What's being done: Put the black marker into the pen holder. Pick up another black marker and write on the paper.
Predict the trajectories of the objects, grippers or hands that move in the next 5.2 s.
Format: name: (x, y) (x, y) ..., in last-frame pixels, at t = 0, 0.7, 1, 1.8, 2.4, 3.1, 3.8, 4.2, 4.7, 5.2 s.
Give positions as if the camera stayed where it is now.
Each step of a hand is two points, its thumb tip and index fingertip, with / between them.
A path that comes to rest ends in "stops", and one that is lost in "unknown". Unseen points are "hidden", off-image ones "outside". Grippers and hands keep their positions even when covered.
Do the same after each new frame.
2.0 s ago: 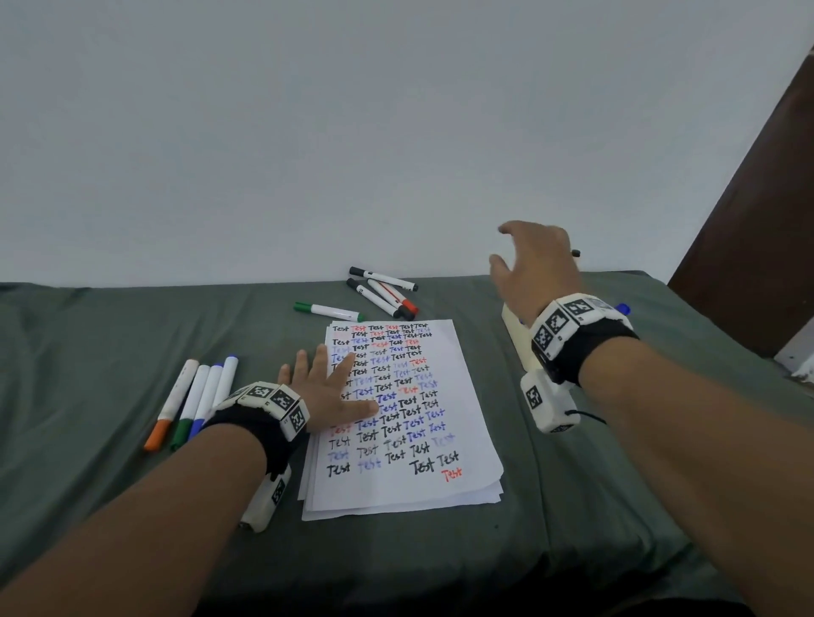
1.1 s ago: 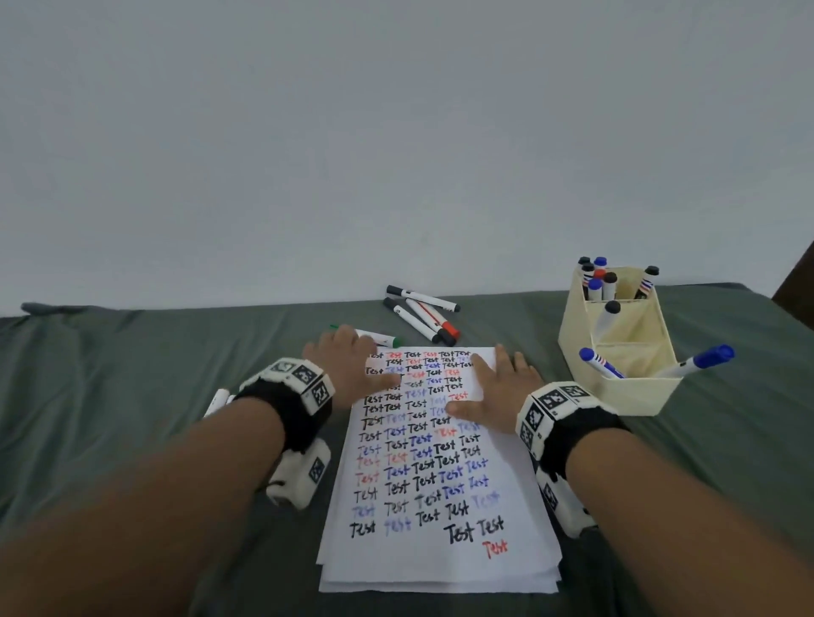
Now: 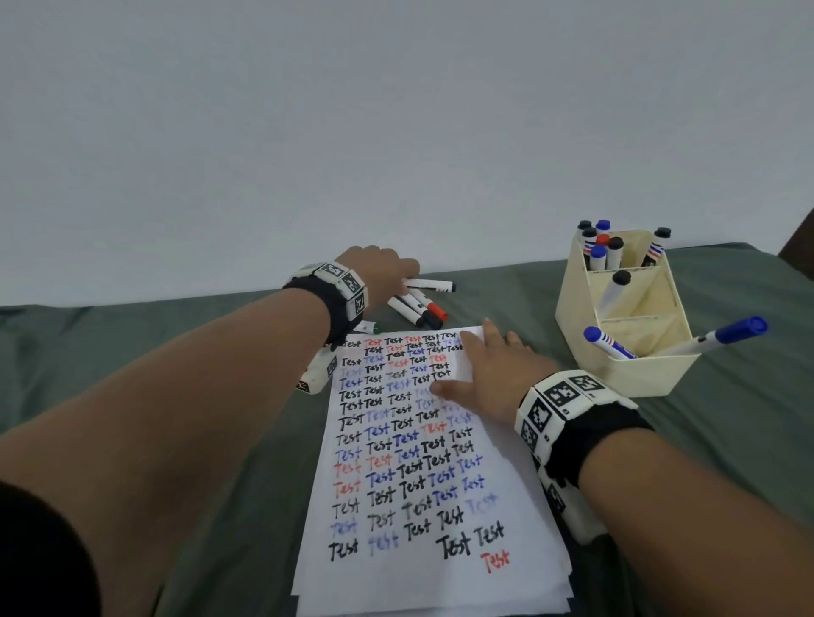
black marker with printed white barrel: (421, 284) (413, 340) (413, 330) (423, 327) (432, 313) (477, 291) (486, 258) (506, 312) (500, 320) (498, 322)
black marker cap: hidden hidden hidden (274, 367) (280, 379) (287, 393) stops
left hand: (403, 284)/(405, 278) (390, 339)/(381, 337) (343, 356)/(335, 333) (276, 370)/(273, 359) (334, 400)/(327, 351) (403, 493)/(390, 390) stops
right hand: (430, 385)/(463, 330) (435, 351)/(445, 351) (442, 342)/(454, 348) (444, 339)/(457, 343) (450, 331)/(434, 300) (460, 285)/(456, 290) (460, 262)/(476, 262) (468, 328)/(484, 319) (464, 328)/(478, 325) (464, 329)/(476, 326)

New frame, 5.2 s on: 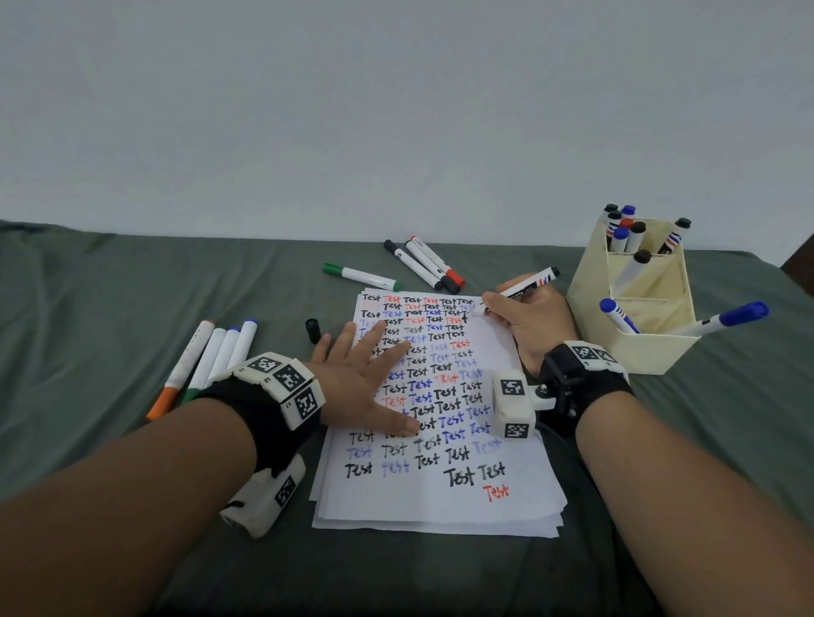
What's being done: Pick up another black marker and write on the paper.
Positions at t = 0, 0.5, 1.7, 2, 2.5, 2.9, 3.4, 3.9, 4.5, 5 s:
black marker with printed white barrel: (518, 290) (525, 289) (534, 287) (537, 284) (509, 286) (495, 285) (486, 290) (483, 297) (484, 293) (569, 163)
black marker cap: (313, 331) (313, 331) (313, 331) (313, 331) (370, 304) (419, 281) (440, 287) (436, 300) (438, 295) (526, 205)
left hand: (416, 430)/(406, 345) (418, 430)/(407, 344) (417, 430)/(407, 344) (415, 429)/(406, 346) (329, 326)/(331, 327) (413, 283)/(404, 282) (427, 284)/(426, 283) (427, 298)/(422, 298) (406, 381)/(377, 315) (410, 383)/(379, 317)
right hand: (483, 294)/(494, 294) (489, 295)/(500, 295) (499, 295)/(509, 293) (498, 286)/(509, 288) (512, 283)/(503, 280) (503, 284)/(508, 282) (497, 288)/(495, 284) (490, 294)/(490, 290) (490, 299)/(496, 288) (578, 133)/(611, 95)

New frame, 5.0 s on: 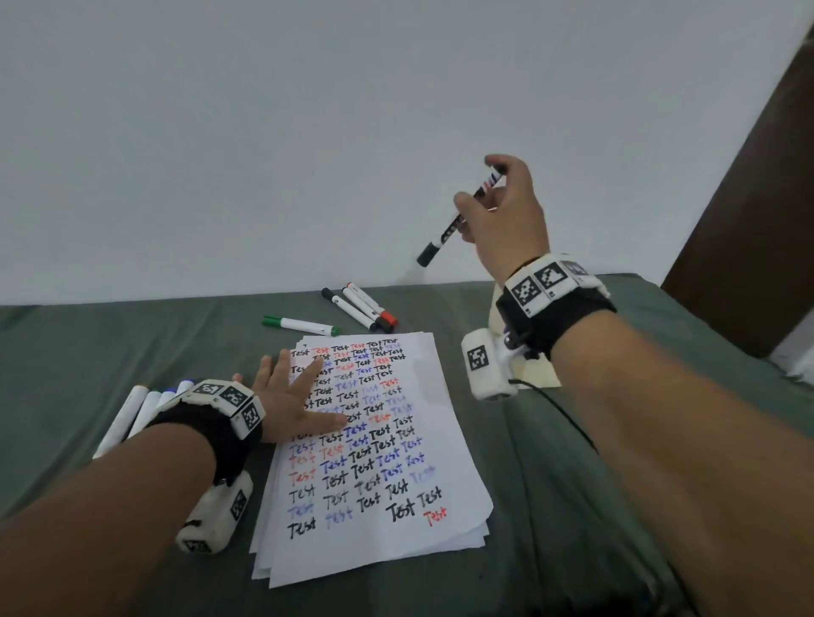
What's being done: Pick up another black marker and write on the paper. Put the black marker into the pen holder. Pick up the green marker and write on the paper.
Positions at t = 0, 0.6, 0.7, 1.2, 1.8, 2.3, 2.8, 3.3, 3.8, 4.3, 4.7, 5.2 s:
black marker with printed white barrel: (462, 218) (527, 271) (517, 291) stops
green marker: (300, 326) (300, 326) (300, 326) (300, 326) (300, 326) (302, 329) (375, 329) (377, 336) (381, 333) (382, 311) (395, 310) (423, 306)
green marker cap: (271, 321) (271, 321) (271, 321) (271, 321) (271, 321) hidden hidden hidden (254, 355) stops
left hand: (348, 421)/(319, 362) (349, 420)/(316, 357) (349, 419)/(315, 357) (348, 421)/(315, 359) (348, 416)/(320, 360) (286, 332)/(287, 314) (358, 327)/(350, 334) (357, 339)/(350, 329) (250, 362)/(259, 357) (356, 406)/(343, 347) (360, 434)/(341, 360) (362, 433)/(343, 359)
right hand: (464, 195)/(484, 166) (528, 254)/(526, 268) (527, 260)/(532, 289) (391, 317)/(389, 273) (387, 378)/(402, 335) (386, 370)/(400, 330) (392, 346)/(385, 319) (397, 347)/(403, 350) (397, 343)/(404, 346) (398, 327)/(380, 285) (400, 339)/(380, 304) (420, 294)/(421, 299)

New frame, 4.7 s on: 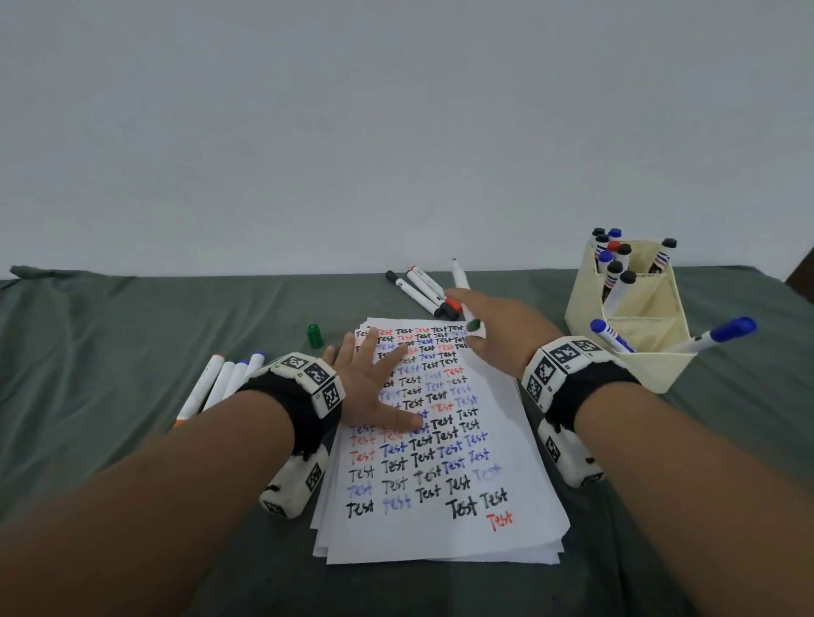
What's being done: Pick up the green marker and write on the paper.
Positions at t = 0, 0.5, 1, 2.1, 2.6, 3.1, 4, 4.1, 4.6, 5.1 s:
green marker: (466, 295) (498, 291) (504, 320) (506, 321) (509, 320) (512, 321) (490, 311) (485, 311) (480, 312) (476, 318)
green marker cap: (315, 336) (315, 336) (315, 336) (315, 336) (315, 336) (315, 336) (381, 314) (389, 311) (431, 297) (440, 314)
left hand: (422, 423)/(404, 345) (424, 423)/(405, 344) (421, 420)/(405, 342) (423, 420)/(404, 342) (423, 421)/(404, 343) (421, 422)/(403, 343) (321, 338)/(330, 333) (325, 328)/(332, 333) (419, 297)/(429, 289) (427, 313)/(438, 309)
right hand: (467, 327)/(447, 289) (491, 280)/(492, 285) (474, 326)/(487, 323) (476, 329)/(490, 330) (482, 329)/(495, 328) (484, 330)/(497, 327) (489, 313)/(488, 302) (485, 315)/(490, 305) (484, 314)/(487, 305) (478, 323)/(482, 313)

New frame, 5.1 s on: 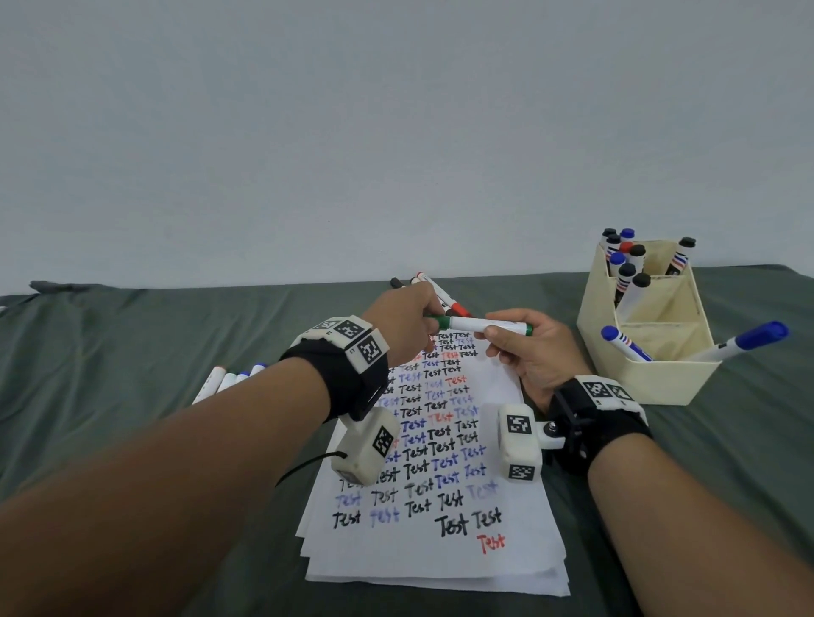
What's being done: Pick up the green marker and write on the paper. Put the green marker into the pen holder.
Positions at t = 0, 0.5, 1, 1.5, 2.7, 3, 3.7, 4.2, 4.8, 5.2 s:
green marker: (481, 326) (436, 329) (158, 381) (172, 395) (188, 409) stops
black marker with plain white barrel: (397, 284) (397, 284) (397, 284) (397, 284) (397, 284) (397, 284) (397, 284) (397, 284) (420, 303) (409, 313)
left hand: (429, 321)/(440, 317) (417, 330)/(429, 328) (187, 388)/(171, 401) (210, 417)/(225, 368) (259, 424)/(213, 378) (325, 379)/(296, 325) (412, 311)/(389, 280) (426, 319)/(416, 290) (421, 315)/(412, 290) (394, 312)/(407, 296)
right hand: (482, 332)/(487, 320) (462, 345)/(474, 314) (435, 386)/(434, 351) (429, 424)/(434, 380) (441, 416)/(451, 371) (467, 402)/(480, 356) stops

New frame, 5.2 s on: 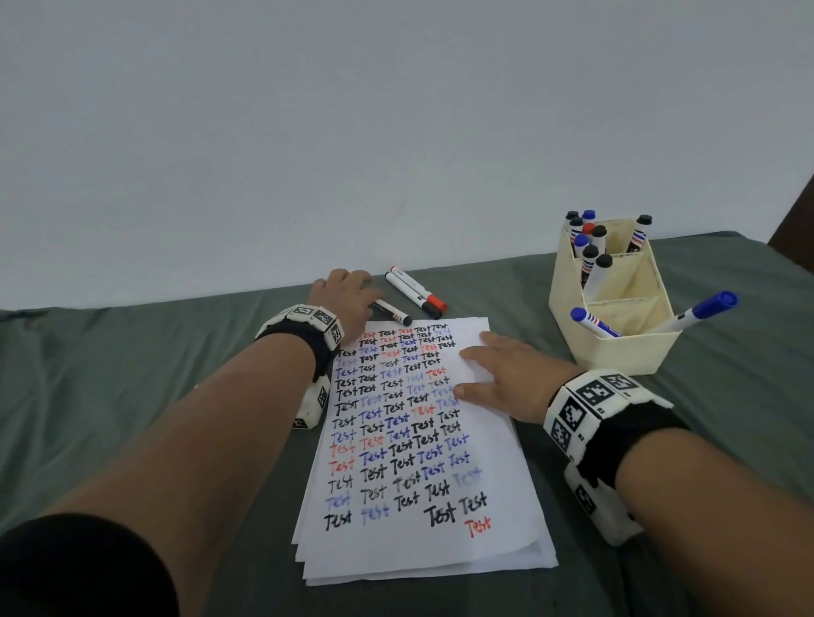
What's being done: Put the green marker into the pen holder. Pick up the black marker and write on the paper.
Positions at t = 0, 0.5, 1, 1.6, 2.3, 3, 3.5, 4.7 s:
black marker with plain white barrel: (385, 309) (393, 285) (441, 357) (436, 352) (440, 348) (451, 329) (466, 310) (490, 314)
left hand: (371, 308)/(382, 291) (374, 290)/(372, 291) (428, 358)/(433, 346) (410, 361)/(394, 334) (290, 358)/(309, 346) (401, 433)/(387, 362) stops
right hand: (453, 387)/(460, 348) (457, 380)/(467, 319) (459, 363)/(464, 368) (463, 356)/(467, 359) (465, 355)/(473, 356) (472, 346)/(448, 323) (452, 318)/(433, 302) (453, 330)/(465, 322)

